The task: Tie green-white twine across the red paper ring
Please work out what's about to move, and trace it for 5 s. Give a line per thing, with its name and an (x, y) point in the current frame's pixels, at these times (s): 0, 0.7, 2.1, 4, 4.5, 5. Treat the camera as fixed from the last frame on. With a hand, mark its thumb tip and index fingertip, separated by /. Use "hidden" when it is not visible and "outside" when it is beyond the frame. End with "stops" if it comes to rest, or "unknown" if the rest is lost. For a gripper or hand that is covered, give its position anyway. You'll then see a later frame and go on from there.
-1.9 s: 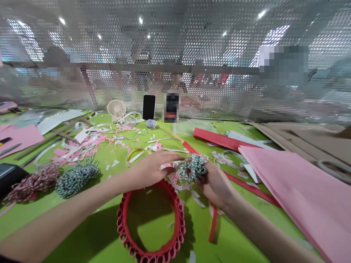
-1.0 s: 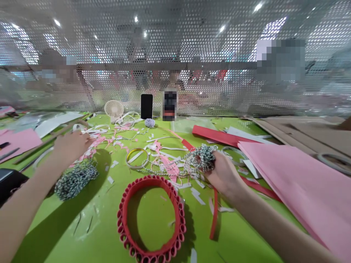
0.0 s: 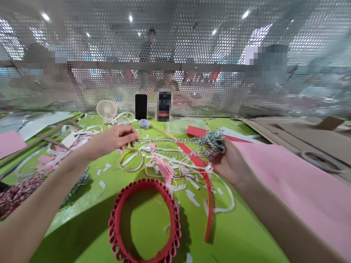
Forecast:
green-white twine bundle: (211, 143) (174, 157) (177, 164) (190, 171) (188, 174) (185, 169)
left hand: (140, 137)/(137, 143) (149, 136)/(146, 138) (140, 141)/(142, 146) unknown
right hand: (216, 136)/(215, 139) (186, 155)/(186, 144) (184, 155)/(185, 160) (209, 143)/(202, 138) (183, 153)/(179, 161) (176, 159)/(177, 170)

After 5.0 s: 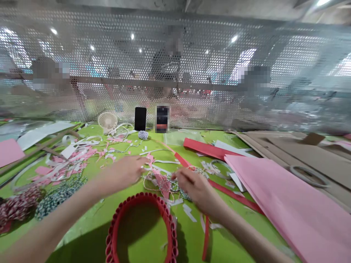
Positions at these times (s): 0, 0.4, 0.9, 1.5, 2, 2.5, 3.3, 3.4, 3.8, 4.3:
green-white twine bundle: (184, 184) (190, 180) (191, 185) (185, 203) (185, 203) (188, 196) (181, 196) (181, 197) (175, 195) (176, 191)
left hand: (144, 170)/(151, 167) (158, 184)/(161, 192) unknown
right hand: (175, 174)/(176, 185) (172, 181)/(171, 191) (188, 163)/(190, 170) (170, 206)/(171, 214) (170, 200)/(171, 209) (176, 177)/(176, 183) (175, 176)/(172, 177) (173, 177)/(172, 176) (174, 176)/(176, 180) (179, 172)/(178, 167)

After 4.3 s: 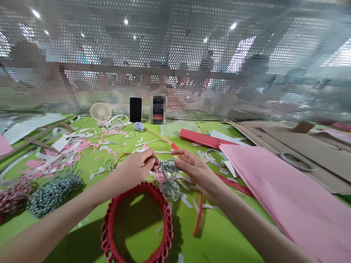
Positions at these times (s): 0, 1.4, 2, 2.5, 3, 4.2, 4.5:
green-white twine bundle: (169, 179) (180, 177) (186, 172) (187, 172) (182, 179) (188, 176) (184, 178)
left hand: (156, 159)/(157, 168) (139, 158)/(135, 159) (140, 137)/(143, 147) (118, 132)/(113, 138) (149, 156)/(153, 148) (110, 140)/(118, 141) (127, 154)/(131, 153)
right hand: (173, 160)/(172, 156) (182, 152)/(182, 151) (182, 150)/(180, 153) (189, 144)/(183, 145) (177, 153)/(179, 162) (185, 146)/(187, 150) (184, 149)/(185, 152)

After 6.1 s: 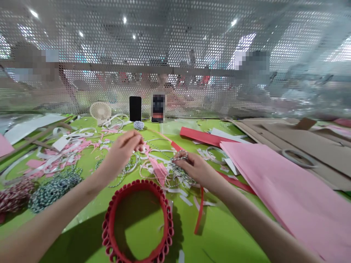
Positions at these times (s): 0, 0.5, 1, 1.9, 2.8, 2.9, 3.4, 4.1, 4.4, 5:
green-white twine bundle: (179, 167) (182, 162) (172, 172) (177, 170) (170, 176) (168, 178) (175, 169) (166, 171) (166, 173) (188, 155)
left hand: (141, 138)/(142, 147) (137, 134)/(138, 142) (159, 162)/(162, 168) (161, 156)/(157, 164) (165, 156)/(161, 166) (168, 161)/(165, 169) (150, 147)/(146, 155) (155, 161)/(157, 166) (155, 149)/(156, 158) (120, 126)/(116, 134)
right hand: (172, 162)/(172, 166) (186, 147)/(188, 151) (175, 156)/(172, 151) (174, 157)/(182, 161) (175, 174)/(167, 156) (165, 177)/(162, 165) (175, 158)/(171, 162) (169, 166)/(174, 172) (168, 178)/(172, 181) (198, 140)/(202, 148)

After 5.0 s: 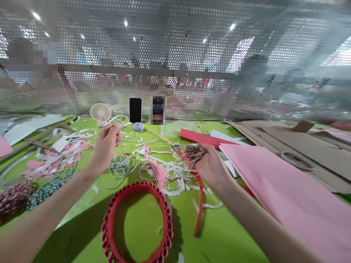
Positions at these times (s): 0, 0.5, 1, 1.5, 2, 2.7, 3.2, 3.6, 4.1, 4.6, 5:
green-white twine bundle: (188, 156) (190, 164) (184, 165) (188, 161) (190, 167) (171, 171) (190, 170) (118, 167) (178, 174) (116, 167) (110, 166)
left hand: (120, 127)/(116, 135) (148, 160)/(146, 160) (130, 149)/(138, 151) (143, 165)/(146, 160) (154, 161)/(158, 167) (140, 155)/(142, 163) (109, 154)/(110, 162) (170, 176)/(174, 168) (145, 164)/(144, 173) (164, 169)/(165, 175) (156, 152)/(154, 157)
right hand: (198, 142)/(202, 150) (193, 141)/(198, 151) (196, 139)/(201, 149) (193, 142)/(193, 148) (196, 140)/(198, 151) (172, 166)/(168, 156) (193, 142)/(198, 153) (165, 172)/(170, 183) (175, 162)/(169, 163) (166, 171)/(171, 173) (169, 171)/(171, 176)

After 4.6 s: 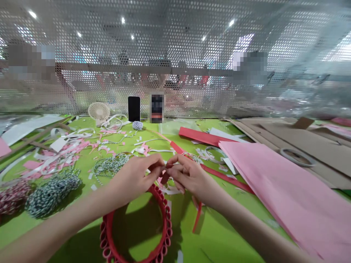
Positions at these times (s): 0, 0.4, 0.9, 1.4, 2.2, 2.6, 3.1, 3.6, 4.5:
green-white twine bundle: (114, 166) (108, 165) (165, 164) (125, 169) (174, 172) (114, 165) (111, 166) (115, 167) (111, 167)
left hand: (162, 168)/(164, 174) (154, 150)/(152, 156) (147, 152)/(147, 158) (138, 141)/(136, 150) (152, 149)/(153, 151) (159, 160)/(159, 168) (159, 171)/(162, 165) (115, 150)/(120, 153) (153, 174)/(163, 173)
right hand: (165, 170)/(169, 171) (167, 170)/(169, 175) (172, 159)/(176, 165) (177, 160)/(171, 156) (179, 153)/(178, 154) (173, 161)/(174, 165) (163, 170)/(166, 176) (173, 161)/(175, 166) (168, 171)/(173, 177)

